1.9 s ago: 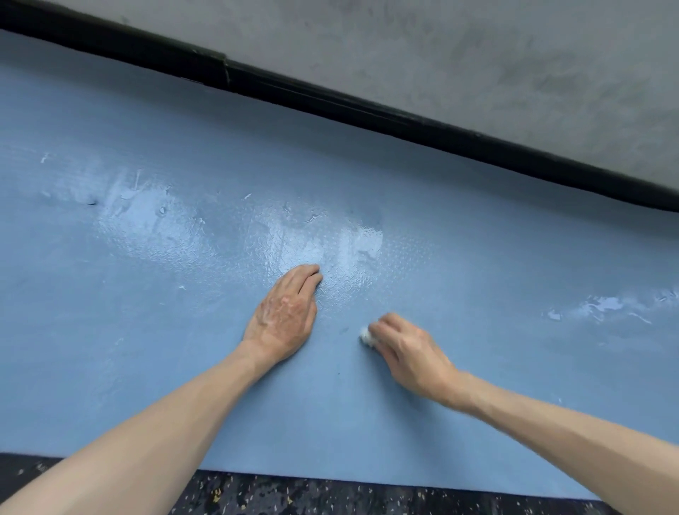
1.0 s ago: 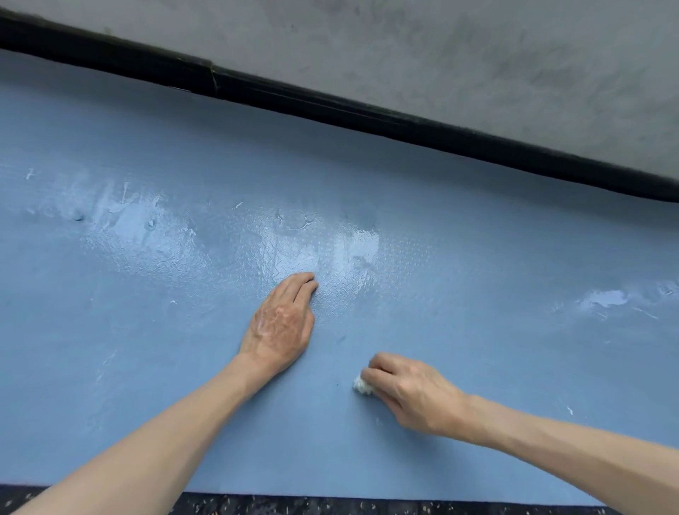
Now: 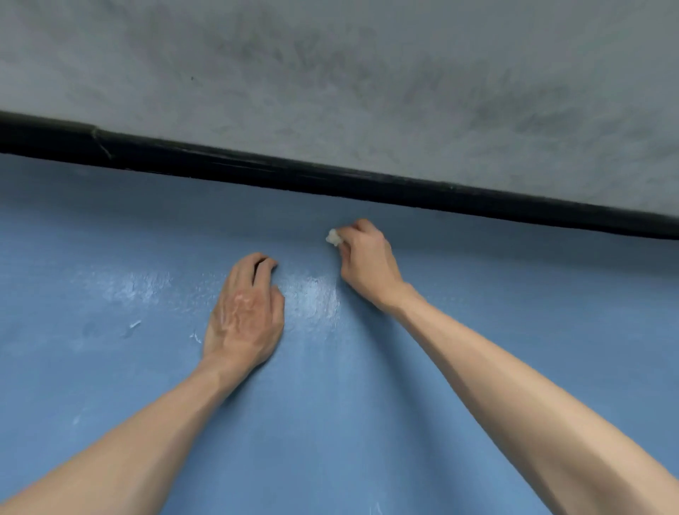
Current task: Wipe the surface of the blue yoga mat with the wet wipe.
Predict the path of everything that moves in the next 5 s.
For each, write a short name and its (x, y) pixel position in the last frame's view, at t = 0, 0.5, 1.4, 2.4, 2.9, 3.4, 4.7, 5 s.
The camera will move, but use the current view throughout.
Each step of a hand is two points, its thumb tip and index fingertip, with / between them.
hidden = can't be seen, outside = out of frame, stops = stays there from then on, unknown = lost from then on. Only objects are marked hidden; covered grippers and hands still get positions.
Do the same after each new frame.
crumpled white wet wipe: (334, 238) (334, 255) (339, 206) (337, 295) (333, 268) (332, 259) (335, 317) (339, 419)
right hand: (345, 241)/(335, 238) (345, 257)/(333, 259) (352, 214)/(341, 211) (349, 296)/(347, 299) (355, 275)/(341, 277) (344, 259)/(338, 262) (350, 320)/(340, 326) (356, 420)/(340, 416)

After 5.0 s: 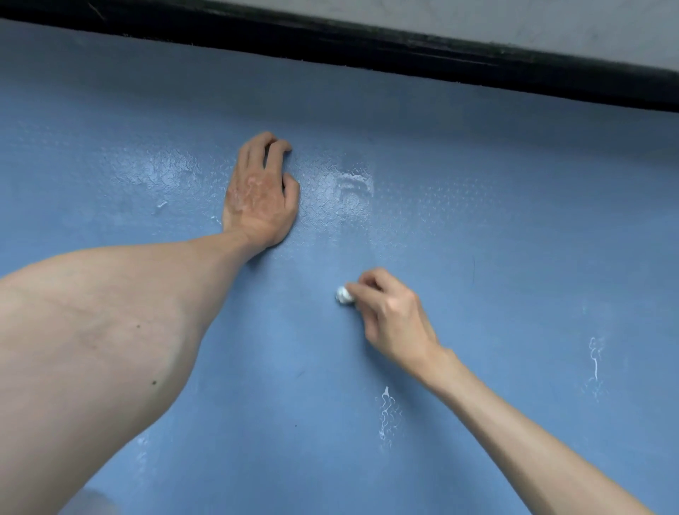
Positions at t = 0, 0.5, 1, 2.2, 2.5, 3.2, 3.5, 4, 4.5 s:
crumpled white wet wipe: (345, 295) (341, 333) (339, 295) (341, 338) (358, 290) (338, 344) outside (371, 442) (396, 271)
left hand: (284, 175)/(283, 152) (284, 175)/(283, 152) (283, 176)/(282, 153) (322, 300)/(323, 289) (317, 312)/(317, 298) stops
right hand: (360, 297)/(346, 293) (359, 335)/(344, 327) (358, 299)/(344, 294) (366, 339)/(344, 331) (373, 299)/(359, 290) (356, 345)/(345, 340) outside (392, 444)/(378, 437) (405, 274)/(399, 269)

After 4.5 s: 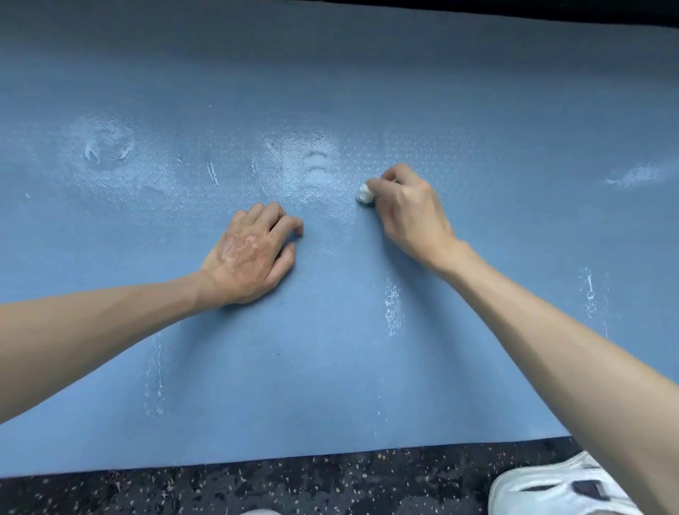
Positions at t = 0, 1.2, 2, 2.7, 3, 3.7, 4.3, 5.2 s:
crumpled white wet wipe: (365, 194) (369, 366) (348, 172) (352, 78) (366, 53) (374, 86) (369, 157) (383, 305)
right hand: (372, 191)/(370, 195) (376, 381)/(368, 365) (357, 165)/(357, 173) (369, 75)/(358, 82) (383, 55)/(369, 67) (386, 82)/(383, 97) (382, 154)/(379, 161) (391, 305)/(383, 309)

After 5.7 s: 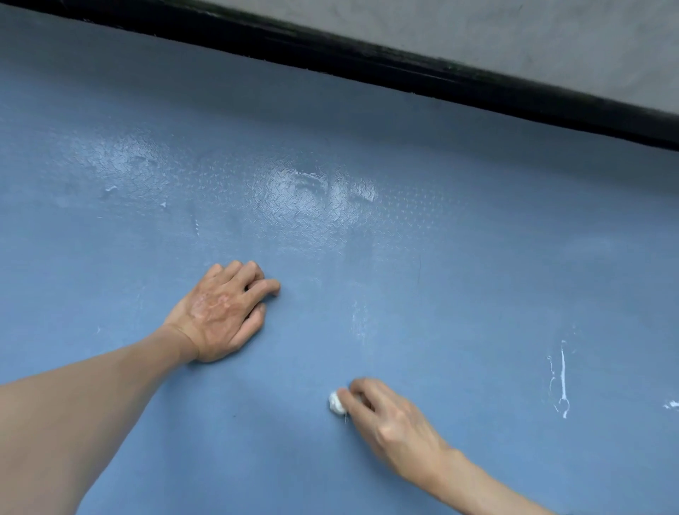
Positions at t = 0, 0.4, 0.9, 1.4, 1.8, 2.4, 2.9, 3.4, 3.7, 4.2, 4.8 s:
crumpled white wet wipe: (337, 402) (335, 325) (341, 443) (347, 501) (347, 427) (383, 373) (382, 346) (386, 460) (387, 396) (406, 341) (396, 390)
left hand: (263, 303)/(269, 288) (260, 304)/(267, 287) (262, 306)/(266, 287) (337, 357)/(328, 347) (343, 353)/(337, 348) (344, 351)/(339, 349) (345, 352)/(338, 349) (344, 353)/(337, 350) (343, 352)/(337, 349) (343, 353)/(335, 347) (351, 361)/(348, 352)
right hand: (352, 420)/(339, 410) (349, 329)/(343, 325) (357, 436)/(341, 422) (363, 494)/(356, 491) (355, 427)/(347, 419) (394, 366)/(390, 358) (401, 346)/(390, 342) (396, 450)/(386, 460) (403, 400)/(388, 398) (423, 346)/(404, 341) (416, 393)/(396, 385)

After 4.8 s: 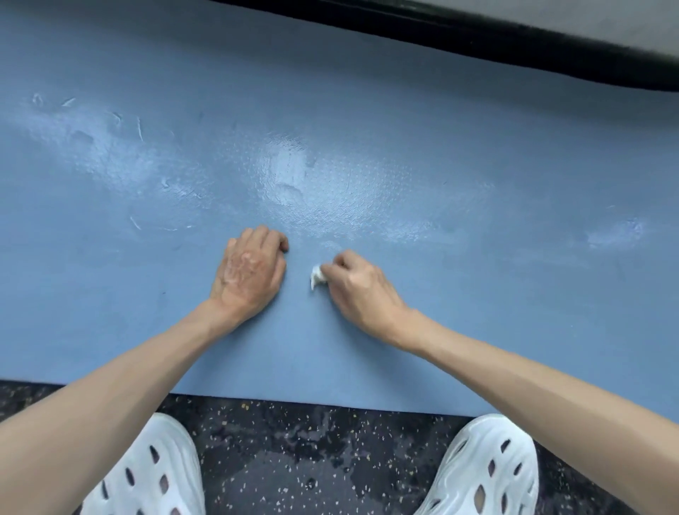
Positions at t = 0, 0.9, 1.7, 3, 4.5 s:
crumpled white wet wipe: (317, 276) (324, 337) (339, 181) (355, 80) (359, 60)
left hand: (277, 251)/(279, 249) (307, 269)/(310, 263) (305, 270)/(310, 264) (315, 121)/(317, 117) (320, 123)/(321, 121)
right hand: (333, 275)/(320, 276) (343, 333)/(331, 335) (348, 181)/(340, 184) (369, 83)/(350, 82) (383, 68)/(360, 63)

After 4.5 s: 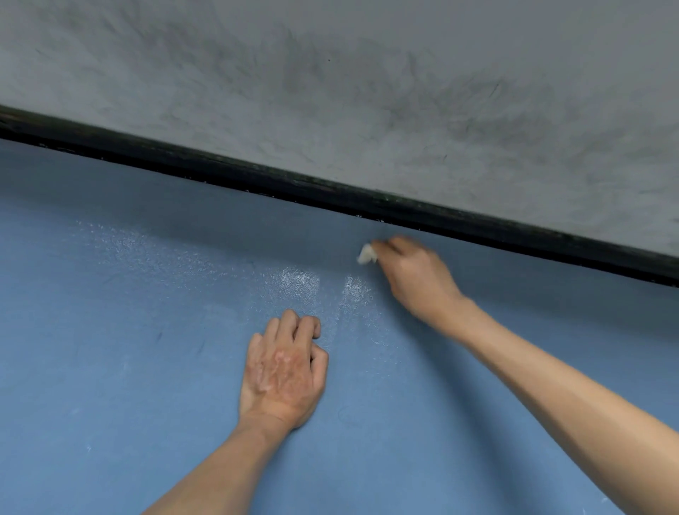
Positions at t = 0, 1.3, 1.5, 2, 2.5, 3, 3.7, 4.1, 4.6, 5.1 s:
crumpled white wet wipe: (367, 254) (379, 285) (372, 309) (339, 342) (354, 332) (331, 479) (355, 404) (360, 402) (374, 346) (372, 364)
right hand: (396, 265)/(367, 257) (402, 291)/(374, 289) (392, 314)/(367, 308) (356, 347)/(341, 344) (375, 335)/(352, 331) (318, 498)/(322, 491) (346, 407)/(343, 394) (376, 402)/(368, 401) (385, 356)/(372, 349) (385, 368)/(377, 355)

